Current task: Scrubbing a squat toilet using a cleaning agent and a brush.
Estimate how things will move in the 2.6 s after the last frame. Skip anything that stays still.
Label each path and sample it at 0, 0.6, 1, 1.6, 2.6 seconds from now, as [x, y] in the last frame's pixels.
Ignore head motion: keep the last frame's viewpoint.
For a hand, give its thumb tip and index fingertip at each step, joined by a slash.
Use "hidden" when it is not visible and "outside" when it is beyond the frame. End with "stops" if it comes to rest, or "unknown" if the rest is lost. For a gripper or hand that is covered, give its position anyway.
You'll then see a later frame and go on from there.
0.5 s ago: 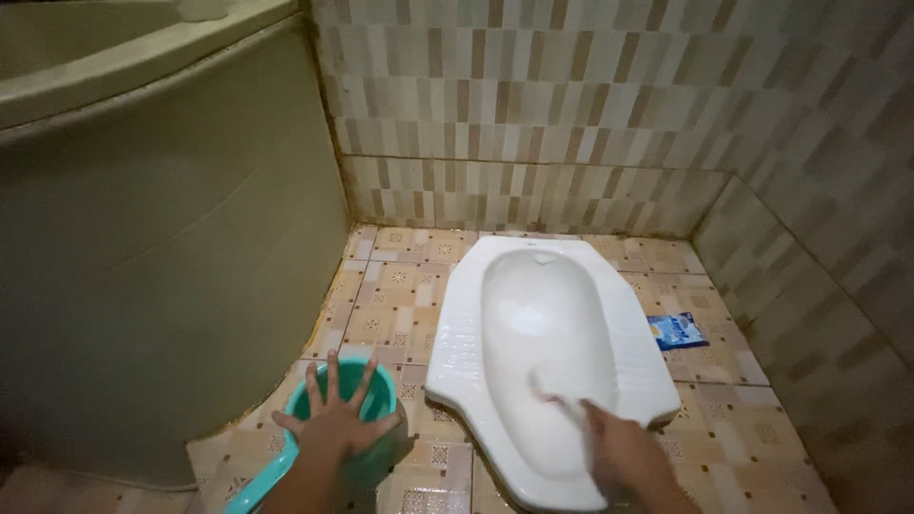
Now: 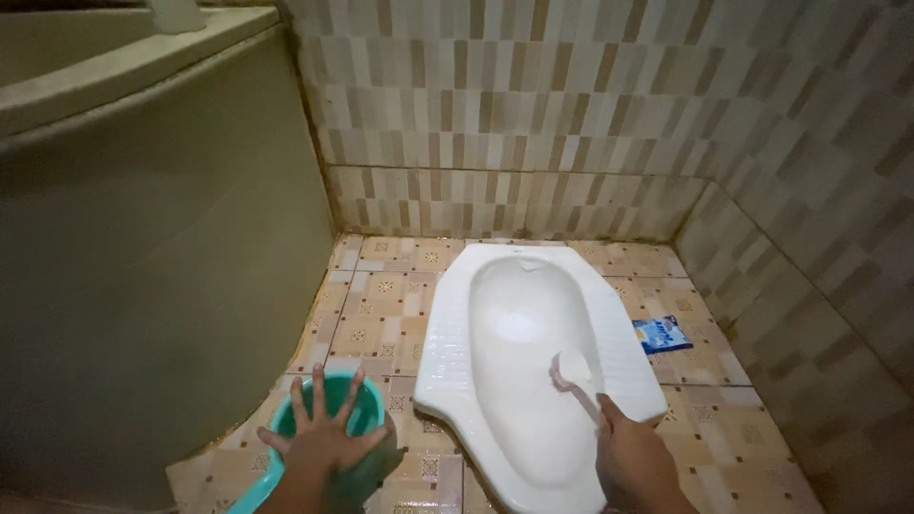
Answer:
white and pink toilet brush: [576, 391] [528, 415] [531, 407] [558, 401] [566, 386]
left hand: [394, 428]/[355, 376] [393, 421]/[352, 370] [393, 414]/[352, 368] [394, 411]/[352, 363] [389, 395]/[347, 355]
right hand: [602, 417]/[603, 400] [558, 430]/[551, 417] [558, 425]/[551, 411] [580, 420]/[580, 413] [582, 414]/[580, 391]

